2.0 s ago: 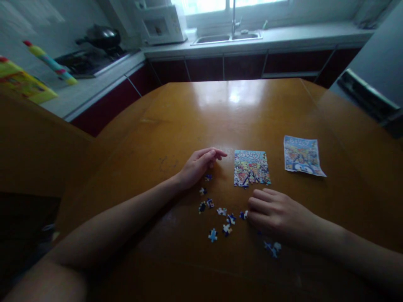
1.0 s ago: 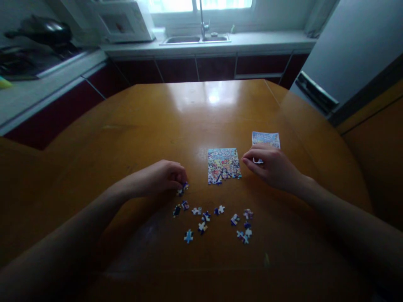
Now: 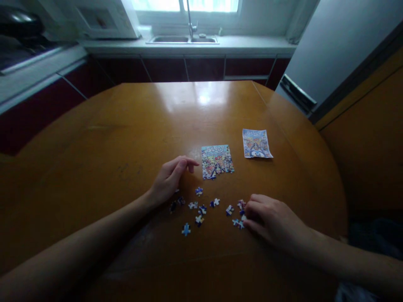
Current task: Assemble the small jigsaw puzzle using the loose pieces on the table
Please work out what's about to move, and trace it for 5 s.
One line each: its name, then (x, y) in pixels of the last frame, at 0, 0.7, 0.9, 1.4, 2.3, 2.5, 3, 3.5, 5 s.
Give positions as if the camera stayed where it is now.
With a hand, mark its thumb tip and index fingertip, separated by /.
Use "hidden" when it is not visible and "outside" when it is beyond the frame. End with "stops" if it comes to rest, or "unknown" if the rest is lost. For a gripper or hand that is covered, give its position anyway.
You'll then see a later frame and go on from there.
blue and white puzzle piece: (243, 216) (238, 197) (222, 173) (217, 174) (220, 175) (220, 175) (220, 176) (220, 176) (226, 198)
left hand: (186, 160)/(197, 166) (197, 168)/(204, 172) (207, 172)/(214, 172) (203, 179)/(213, 176) (201, 176)/(212, 176) (201, 178)/(215, 175) (201, 176)/(213, 175) (202, 176)/(212, 177) (194, 157)/(202, 160)
right hand: (249, 221)/(250, 223) (243, 197)/(243, 200) (225, 176)/(226, 179) (221, 175)/(221, 179) (225, 176)/(228, 179) (224, 176)/(227, 180) (227, 175)/(230, 179) (224, 176)/(226, 181) (227, 189)/(224, 192)

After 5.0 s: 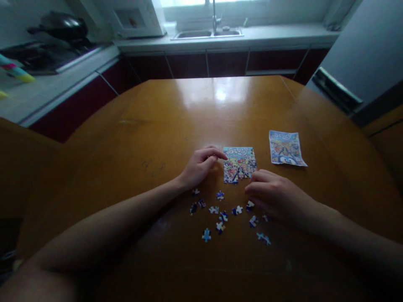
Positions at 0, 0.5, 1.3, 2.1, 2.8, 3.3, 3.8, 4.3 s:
left hand: (217, 157)/(226, 161) (210, 152)/(216, 151) (209, 150)/(213, 149) (209, 150)/(212, 149) (209, 150)/(212, 148) (208, 149)/(211, 148) (210, 150)/(211, 149) (211, 151)/(213, 150)
right hand: (252, 196)/(249, 199) (249, 187)/(250, 190) (238, 204)/(236, 208) (264, 176)/(257, 177) (273, 173)/(272, 177) (272, 199)/(280, 200) (270, 201)/(274, 201) (269, 201)/(274, 200)

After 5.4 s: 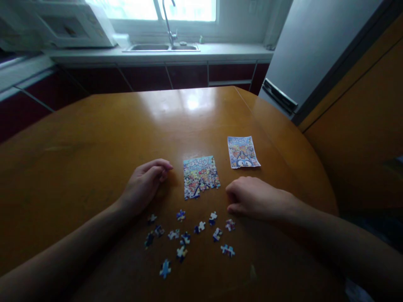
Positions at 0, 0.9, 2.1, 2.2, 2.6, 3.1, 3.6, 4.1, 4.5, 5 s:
right hand: (231, 212)/(236, 208) (225, 217)/(223, 223) (235, 225)/(234, 227) (235, 226)/(234, 227) (234, 228)/(234, 226) (238, 214)/(241, 216) (221, 236)/(223, 240) (207, 219)/(205, 219) (186, 234)/(186, 239) (165, 229)/(171, 231)

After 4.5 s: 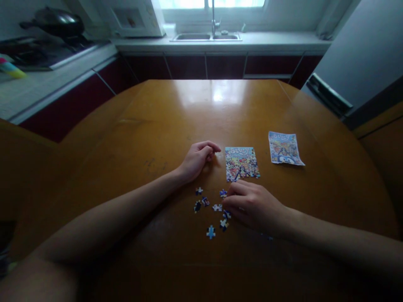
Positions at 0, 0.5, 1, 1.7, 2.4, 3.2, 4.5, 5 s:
pale patterned puzzle piece: (217, 207) (217, 208) (217, 208) (259, 174) (255, 178) stops
right hand: (229, 206)/(227, 210) (211, 198)/(214, 201) (219, 209)/(223, 213) (264, 175)/(261, 177) (260, 181)/(261, 183) (262, 181)/(259, 185) (264, 181)/(257, 181) (269, 177)/(259, 180)

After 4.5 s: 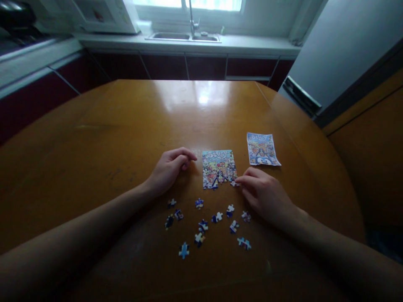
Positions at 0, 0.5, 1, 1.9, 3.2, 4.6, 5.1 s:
pink and purple puzzle piece: (246, 216) (246, 216) (246, 216) (246, 216) (246, 216) (238, 190) (237, 191)
right hand: (243, 187)/(236, 187) (247, 182)/(238, 186) (245, 185)/(236, 189) (243, 208)/(239, 213) (251, 198)/(248, 203) (239, 192)/(242, 193) (241, 192)/(237, 194)

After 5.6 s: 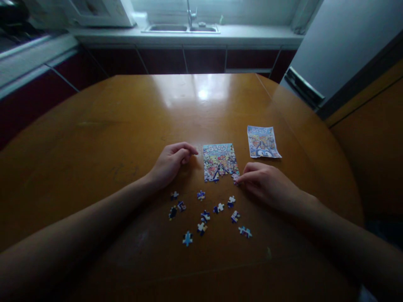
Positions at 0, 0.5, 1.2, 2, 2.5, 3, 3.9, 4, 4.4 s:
right hand: (243, 184)/(236, 187) (241, 184)/(238, 187) (248, 176)/(240, 180) (245, 178)/(237, 182) (246, 180)/(237, 184) (242, 183)/(239, 182) (239, 219)/(242, 226) (239, 217)/(241, 223) (241, 216)/(238, 223)

